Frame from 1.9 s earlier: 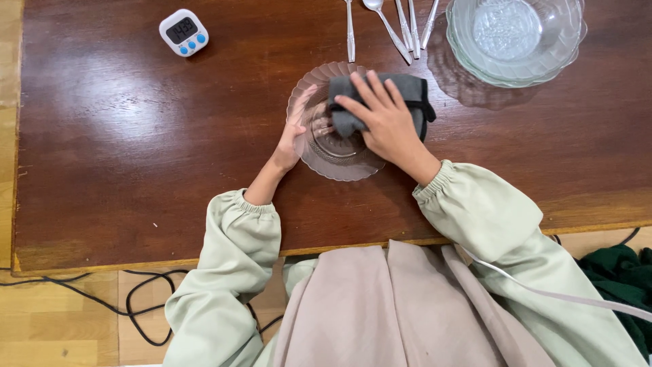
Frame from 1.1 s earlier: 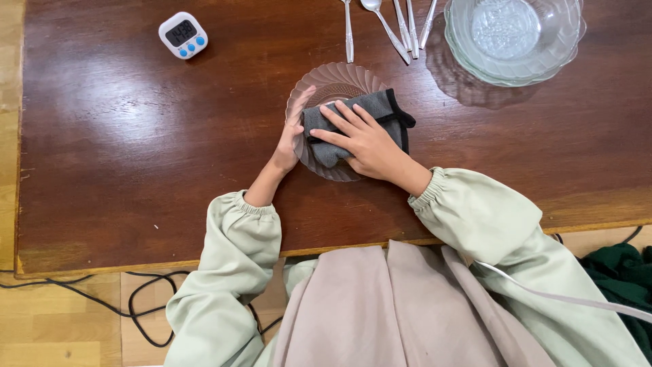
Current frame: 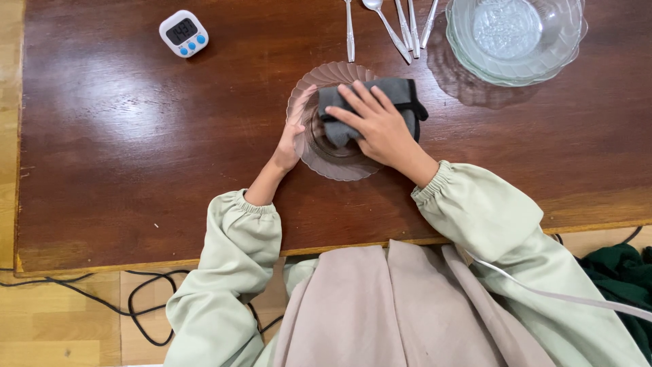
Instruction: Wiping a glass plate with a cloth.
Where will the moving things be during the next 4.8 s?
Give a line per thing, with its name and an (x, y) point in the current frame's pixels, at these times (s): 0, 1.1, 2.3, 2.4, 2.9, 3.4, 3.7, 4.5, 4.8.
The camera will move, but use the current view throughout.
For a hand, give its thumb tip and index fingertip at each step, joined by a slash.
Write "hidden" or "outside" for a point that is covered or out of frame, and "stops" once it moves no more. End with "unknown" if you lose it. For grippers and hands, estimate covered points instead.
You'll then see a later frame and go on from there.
grey cloth with black trim: (371, 111) (371, 113) (384, 101) (386, 98) (344, 139) (368, 118) (347, 136) (346, 136) (375, 107)
left hand: (299, 124)/(312, 86) (302, 131)/(311, 88) (298, 121)/(303, 77) (306, 130)/(303, 82) (283, 107)/(302, 86) (292, 110)/(307, 82) (290, 117)/(313, 86) (286, 107)/(317, 95) (290, 111)/(321, 92)
right hand: (361, 135)/(329, 109) (359, 135)/(330, 110) (367, 116)/(342, 90) (369, 112)/(345, 85) (344, 168)/(307, 154) (353, 140)/(325, 114) (339, 162)/(307, 144) (341, 161)/(305, 147) (358, 122)/(331, 98)

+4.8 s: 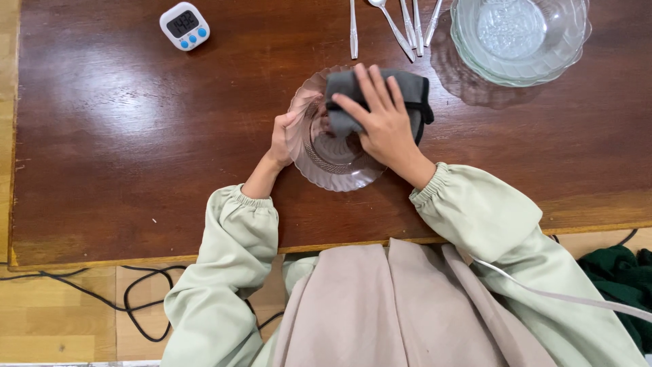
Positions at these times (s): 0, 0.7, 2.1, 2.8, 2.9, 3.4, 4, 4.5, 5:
grey cloth with black trim: (378, 105) (358, 126) (374, 109) (382, 105) (389, 101) (352, 134) (383, 103) (350, 136) (373, 110)
left hand: (292, 107)/(324, 89) (299, 116)/(323, 76) (298, 118)/(308, 76) (300, 122)/(312, 78) (300, 118)/(313, 79) (297, 121)/(312, 76) (302, 119)/(312, 76) stops
right hand: (360, 119)/(334, 95) (347, 149)/(314, 129) (360, 129)/(332, 104) (365, 122)/(342, 90) (370, 117)/(351, 81) (340, 163)/(310, 140) (364, 118)/(343, 87) (336, 162)/(308, 141) (357, 127)/(333, 101)

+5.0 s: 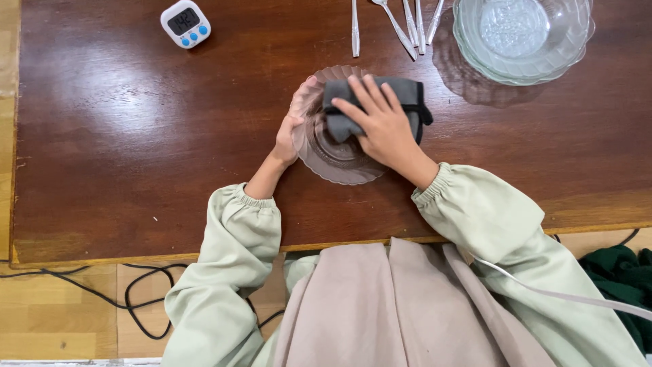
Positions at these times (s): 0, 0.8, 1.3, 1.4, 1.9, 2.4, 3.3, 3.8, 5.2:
grey cloth with black trim: (375, 109) (360, 125) (359, 124) (359, 124) (377, 108) (357, 126) (361, 123) stops
right hand: (358, 126)/(335, 99) (348, 151)/(317, 128) (346, 150)/(317, 127) (348, 152)/(317, 127) (358, 128)/(336, 99) (351, 154)/(320, 134) (352, 151)/(320, 129) stops

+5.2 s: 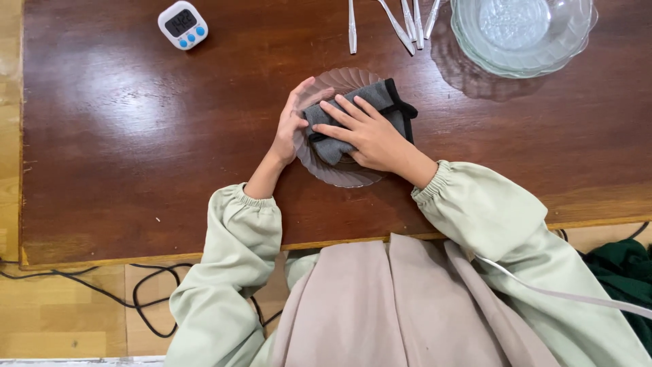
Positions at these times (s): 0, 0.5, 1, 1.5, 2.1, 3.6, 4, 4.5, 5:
grey cloth with black trim: (360, 120) (360, 120) (359, 121) (359, 121) (359, 121) (369, 115) (364, 118) (344, 151) (371, 109)
left hand: (306, 124)/(312, 75) (306, 124)/(311, 74) (306, 124)/(311, 75) (307, 125)/(312, 76) (306, 124)/(310, 74) (305, 126)/(312, 76) (304, 126)/(311, 74) (296, 109)/(309, 77) (307, 119)/(315, 81)
right hand: (350, 147)/(317, 125) (347, 144)/(317, 125) (348, 146)/(318, 126) (347, 146)/(317, 126) (347, 145)/(317, 126) (359, 141)/(327, 119) (351, 144)/(322, 122) (355, 176)/(317, 181) (368, 129)/(329, 109)

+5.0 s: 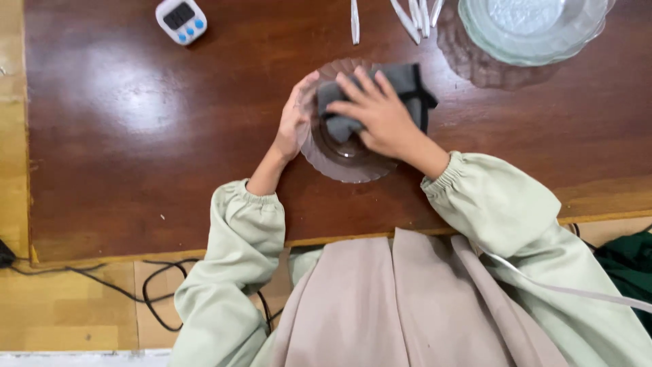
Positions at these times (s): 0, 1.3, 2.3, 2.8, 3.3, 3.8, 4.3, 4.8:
clear scalloped glass plate: (352, 121) (351, 121) (353, 120) (354, 114) (354, 107) stops
grey cloth with black trim: (375, 102) (381, 102) (353, 130) (391, 89) (391, 92) (361, 117) (371, 105) (391, 89)
left hand: (309, 114)/(317, 75) (309, 120)/(318, 73) (300, 92)/(314, 71) (312, 105)/(314, 73) (309, 100)/(305, 69) (305, 115)/(306, 70) stops
right hand: (372, 123)/(331, 103) (366, 115)/(339, 91) (358, 158)/(316, 142) (375, 103)/(347, 81) (379, 105)/(346, 85) (358, 145)/(317, 129) (368, 133)/(329, 115) (382, 105)/(351, 77)

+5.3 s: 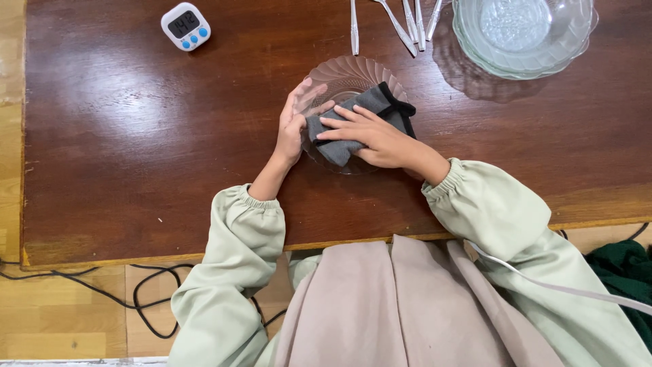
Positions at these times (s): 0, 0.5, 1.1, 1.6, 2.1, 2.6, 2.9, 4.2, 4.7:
grey cloth with black trim: (361, 123) (372, 115) (383, 98) (383, 98) (349, 141) (371, 109) (349, 137) (349, 144) (383, 96)
left hand: (307, 123)/(308, 78) (306, 115)/(309, 76) (314, 111)/(308, 79) (312, 111)/(308, 79) (312, 111)/(310, 79) (303, 129)/(304, 87) (308, 119)/(316, 83) stops
right hand: (359, 151)/(323, 136) (370, 140)/(331, 120) (377, 115)/(353, 100) (372, 116)/(351, 99) (353, 152)/(334, 163) (363, 135)/(335, 114) (353, 165)/(318, 159) (360, 171)/(325, 173) (373, 117)/(346, 98)

